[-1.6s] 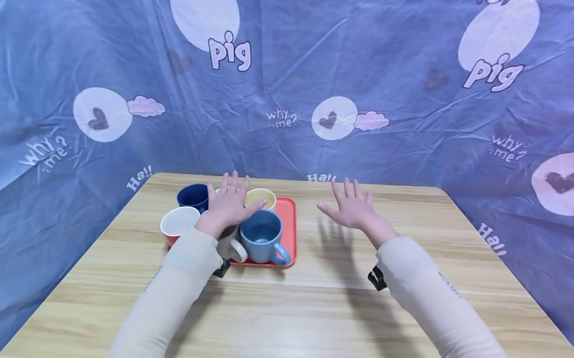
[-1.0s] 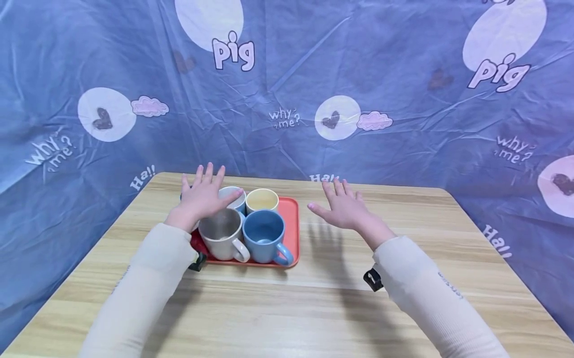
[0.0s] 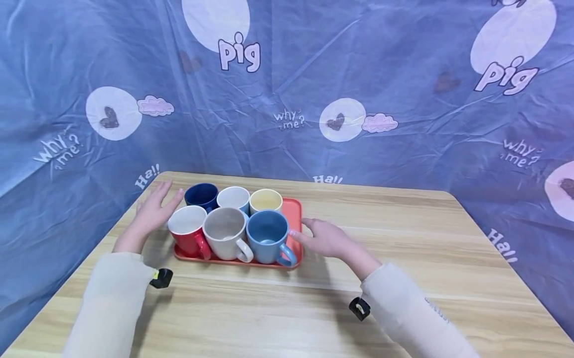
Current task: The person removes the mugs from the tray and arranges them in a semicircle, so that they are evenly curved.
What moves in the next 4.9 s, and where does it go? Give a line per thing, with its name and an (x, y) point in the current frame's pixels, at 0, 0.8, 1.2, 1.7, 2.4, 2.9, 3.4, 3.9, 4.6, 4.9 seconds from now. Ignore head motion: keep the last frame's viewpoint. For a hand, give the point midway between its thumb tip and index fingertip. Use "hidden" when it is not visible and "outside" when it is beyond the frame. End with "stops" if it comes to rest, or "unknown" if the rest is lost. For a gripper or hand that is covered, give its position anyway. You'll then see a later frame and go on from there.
slate blue mug: (267, 237) (267, 237) (267, 237) (267, 237) (267, 237) (266, 236) (267, 236) (267, 235) (273, 229) (286, 222)
left hand: (176, 186) (165, 216) (172, 233) (180, 245) (183, 245) unknown
right hand: (300, 228) (294, 241) (288, 248) (286, 249) (285, 253) (284, 253) (285, 252) (285, 252) (294, 246) (307, 239)

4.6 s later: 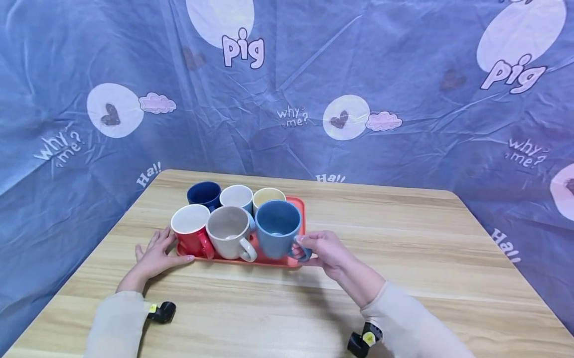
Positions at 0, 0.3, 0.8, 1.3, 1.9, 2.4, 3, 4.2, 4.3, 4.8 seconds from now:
slate blue mug: (277, 229) (290, 222) (316, 209) (341, 195) (356, 195) (355, 200) (353, 201) (357, 199) stops
right hand: (298, 246) (312, 239) (341, 224) (364, 208) (377, 206) (376, 207) (372, 209) (379, 208) (380, 208) (384, 203)

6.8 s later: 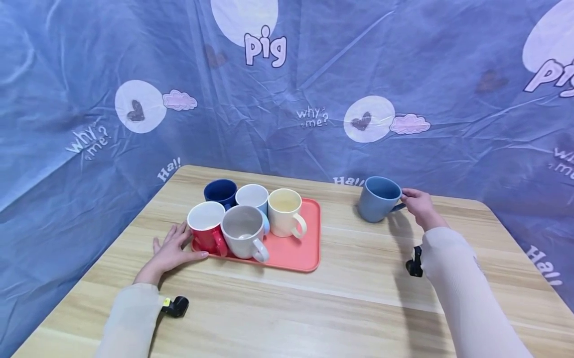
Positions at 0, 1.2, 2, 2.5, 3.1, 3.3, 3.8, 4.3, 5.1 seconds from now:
right hand: (409, 193) (398, 165) (336, 170) (302, 198) (279, 232) (272, 240) (261, 250) (256, 249) (256, 246)

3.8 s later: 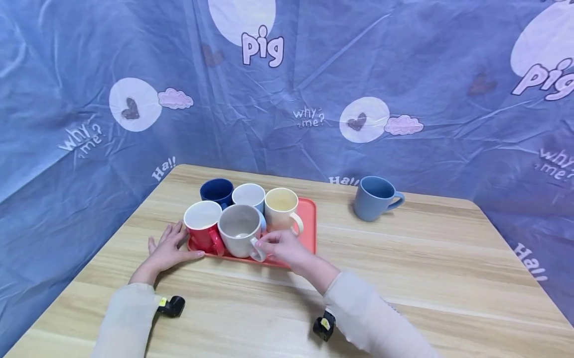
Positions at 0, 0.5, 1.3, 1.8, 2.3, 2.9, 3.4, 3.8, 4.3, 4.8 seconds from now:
gray mug: (240, 231) (241, 231) (240, 231) (240, 231) (240, 227) (252, 221) (276, 205) (301, 201) (336, 204) (364, 216)
right hand: (259, 248) (254, 247) (254, 245) (255, 245) (257, 243) (271, 237) (299, 224) (327, 220) (363, 224) (393, 237)

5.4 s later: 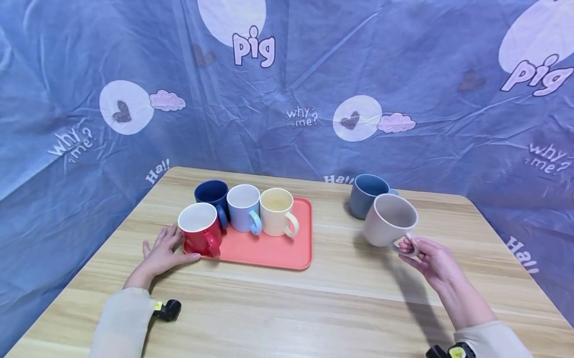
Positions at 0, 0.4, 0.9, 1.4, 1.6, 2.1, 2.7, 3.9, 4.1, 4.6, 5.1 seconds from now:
gray mug: (390, 221) (399, 223) (399, 219) (400, 216) (398, 215) (399, 212) (401, 210) stops
right hand: (417, 242) (424, 242) (425, 239) (424, 234) (424, 232) (428, 228) (431, 224) (434, 221) (435, 221) (439, 215) (441, 212)

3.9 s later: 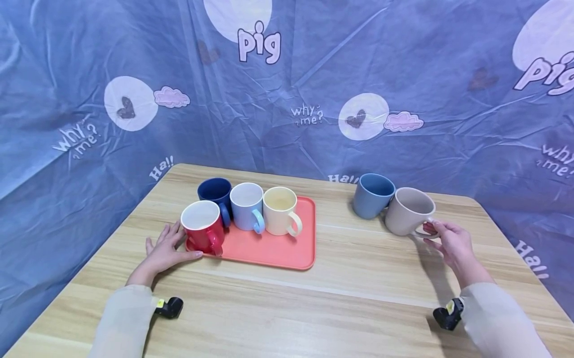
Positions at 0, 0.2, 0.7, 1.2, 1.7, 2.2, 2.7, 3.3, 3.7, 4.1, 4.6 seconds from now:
right hand: (441, 223) (442, 222) (446, 217) (448, 213) (448, 210) (450, 204) (461, 182) (433, 157) (394, 146) (343, 143) (286, 163)

